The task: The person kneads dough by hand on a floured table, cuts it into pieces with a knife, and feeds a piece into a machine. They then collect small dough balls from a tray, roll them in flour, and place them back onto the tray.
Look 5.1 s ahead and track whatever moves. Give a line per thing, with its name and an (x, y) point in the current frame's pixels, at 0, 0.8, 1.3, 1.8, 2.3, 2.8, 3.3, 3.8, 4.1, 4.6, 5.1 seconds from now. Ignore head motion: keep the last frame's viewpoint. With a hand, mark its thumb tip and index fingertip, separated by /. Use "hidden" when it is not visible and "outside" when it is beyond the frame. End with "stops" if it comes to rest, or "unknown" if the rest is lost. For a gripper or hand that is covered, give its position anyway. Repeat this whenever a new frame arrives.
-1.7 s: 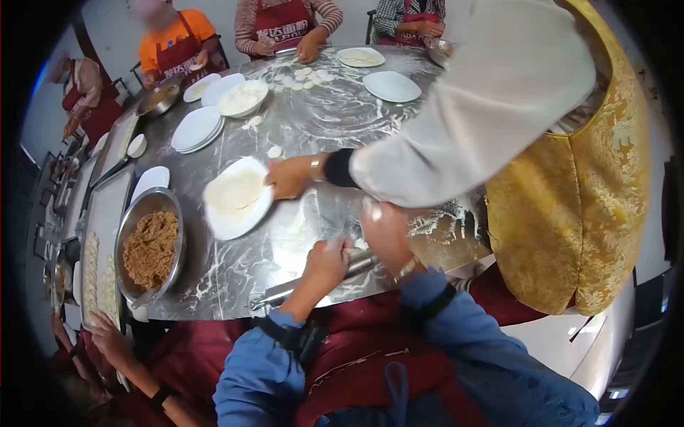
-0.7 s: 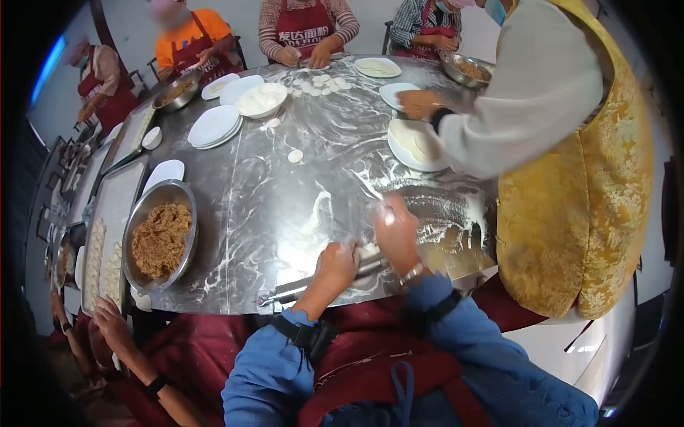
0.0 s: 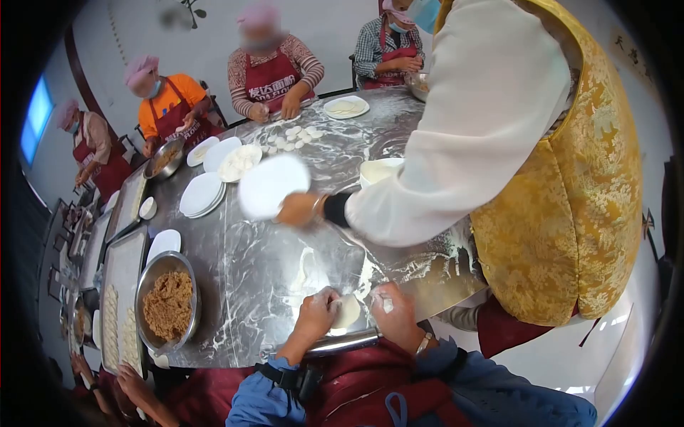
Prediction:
steel rolling pin with white-wrapped handle: (344, 341) (319, 344) (331, 340) (333, 341) (328, 343) (306, 331) (302, 330) (306, 334) (306, 329) (306, 331) (333, 333)
round dumpling wrapper: (346, 312) (237, 279) stops
small dough piece / dumpling wrapper: (268, 221) (268, 221) (268, 221) (303, 271) (344, 322) (346, 317) (348, 313) (349, 314) (349, 314) (350, 319) (352, 309)
left hand: (339, 303)/(337, 299) (215, 271)/(205, 260) (301, 272)/(303, 261) (296, 278)/(291, 269) (343, 313)/(342, 312) (341, 297)/(337, 299) (342, 295)/(341, 295) (343, 300)/(344, 298) stops
right hand: (372, 297)/(375, 291) (371, 291)/(373, 286) (372, 290)/(373, 286) (371, 289)/(373, 285) (362, 284)/(362, 278) (350, 257)/(349, 250) (344, 251)/(345, 246) (354, 264)/(356, 259) (349, 255)/(350, 250) (348, 259)/(350, 252) (362, 273)/(364, 268)

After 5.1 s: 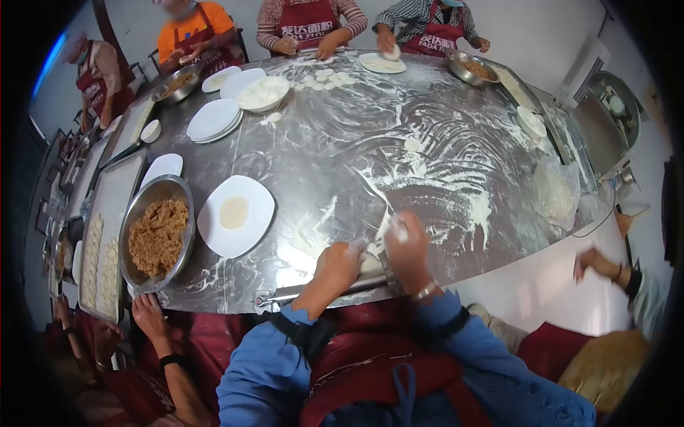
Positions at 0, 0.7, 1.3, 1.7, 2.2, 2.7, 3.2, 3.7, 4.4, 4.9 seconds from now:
steel rolling pin with white-wrapped handle: (347, 286) (318, 282) (346, 292) (344, 292) (343, 294) (334, 297) (324, 289) (269, 222) (327, 244) (334, 280)
small dough piece / dumpling wrapper: (369, 264) (363, 274) (365, 267) (363, 268) (362, 270) (354, 268) (240, 197) stops
left hand: (359, 253)/(360, 248) (362, 248)/(364, 245) (354, 254)/(357, 252) (356, 255)/(356, 252) (353, 255)/(355, 252) (346, 256)/(348, 250) (358, 290)/(354, 269) (285, 229)/(268, 212) (342, 255)/(327, 233) (365, 284)/(359, 262)
right hand: (391, 225)/(393, 220) (381, 210)/(385, 203) (396, 236)/(400, 229) (395, 239)/(399, 233) (398, 244)/(403, 237) (400, 245)/(402, 239) (393, 236)/(398, 219) (313, 311)/(295, 288) (402, 215)/(396, 197) (421, 162)/(410, 142)

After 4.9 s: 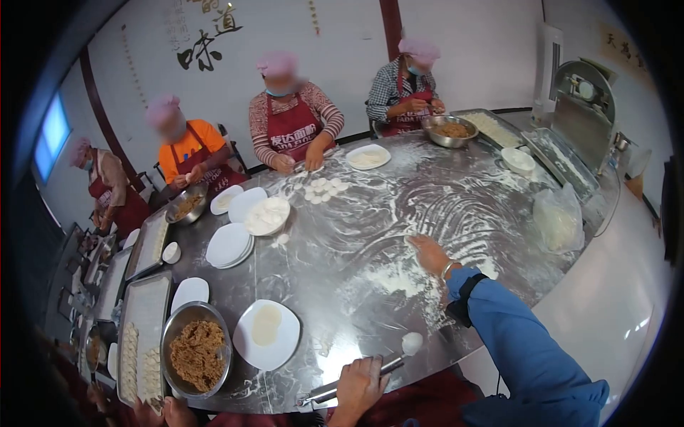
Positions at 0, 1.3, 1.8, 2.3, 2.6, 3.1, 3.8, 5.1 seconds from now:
steel rolling pin with white-wrapped handle: (361, 377) (366, 380) (368, 386) (367, 388) (337, 379) (349, 378) (340, 379) (343, 379)
small floury dough piece / dumpling wrapper: hidden (347, 348) (383, 357) (385, 360) (386, 355) (386, 345) hidden (387, 358)
left hand: (389, 375)/(379, 359) (345, 350)/(341, 345) (378, 356)/(372, 355) (375, 355)/(373, 353) (373, 343)/(370, 343) (373, 350)/(372, 347) (372, 346)/(372, 344) (373, 344)/(376, 339)
right hand: (421, 252)/(408, 236) (401, 335)/(393, 334) (400, 337)/(398, 333) (402, 329)/(402, 326) (377, 303)/(377, 299) (390, 316)/(391, 312) (381, 305)/(379, 301) (384, 306)/(382, 306)

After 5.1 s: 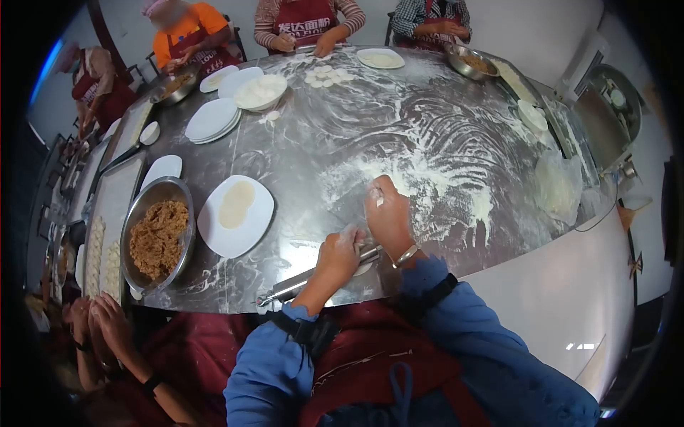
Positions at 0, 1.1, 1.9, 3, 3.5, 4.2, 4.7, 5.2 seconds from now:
steel rolling pin with white-wrapped handle: (314, 276) (340, 290) (340, 288) (318, 279) (316, 283) (341, 284) (333, 287) (338, 283)
small floury dough piece / dumpling wrapper: (361, 266) (353, 262) (358, 263) (360, 275) (364, 274) (221, 208) stops
left hand: (354, 240)/(358, 235) (341, 250)/(342, 246) (349, 246)/(348, 244) (356, 248)/(358, 242) (365, 252)/(364, 244) (351, 277)/(346, 249) (363, 290)/(357, 271) (366, 287)/(360, 266)
right hand: (376, 196)/(375, 195) (394, 229)/(395, 225) (395, 229)/(394, 223) (380, 202)/(381, 198) (385, 206)/(385, 203) (385, 221)/(389, 208) (398, 279)/(391, 252) (477, 231)/(498, 207)

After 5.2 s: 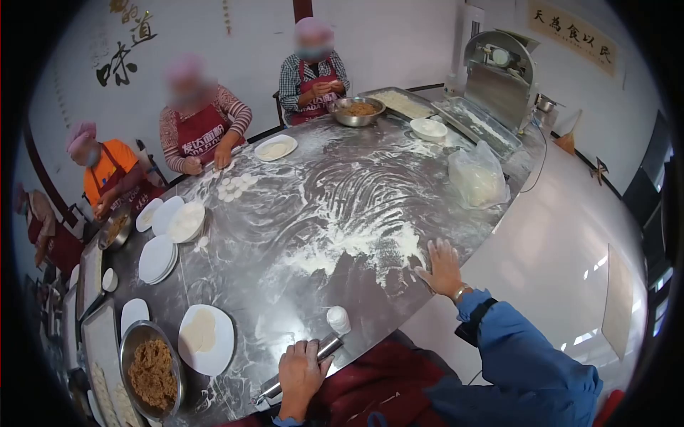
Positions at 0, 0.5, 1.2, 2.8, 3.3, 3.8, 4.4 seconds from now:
right hand: (410, 268)/(419, 237) (304, 281)/(295, 251) (365, 263)/(359, 237) unknown

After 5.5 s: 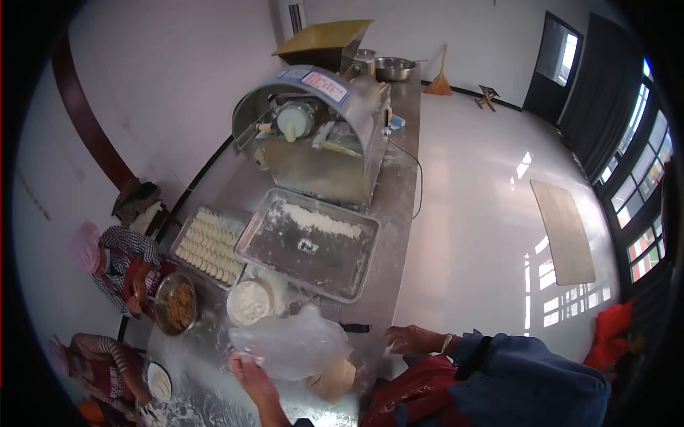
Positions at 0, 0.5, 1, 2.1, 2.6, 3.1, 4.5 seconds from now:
clear plastic bag: (291, 342) (419, 263) (436, 242) (377, 192) (377, 192) (377, 192) hidden
large lump of dough: (332, 378) (332, 378) (332, 378) (332, 378) (332, 378) (332, 378) (265, 410)
left hand: (243, 360)/(245, 355) (438, 274)/(434, 271) (447, 257)/(437, 250) (403, 291)/(396, 296) (424, 321)/(418, 325) (398, 363)/(391, 364) (265, 413)/(260, 411)
right hand: (391, 352)/(382, 336) (442, 284)/(432, 275) (451, 241)/(447, 245) (388, 206)/(386, 203) (393, 192)/(395, 186) (386, 295)/(379, 300) (282, 406)/(266, 406)

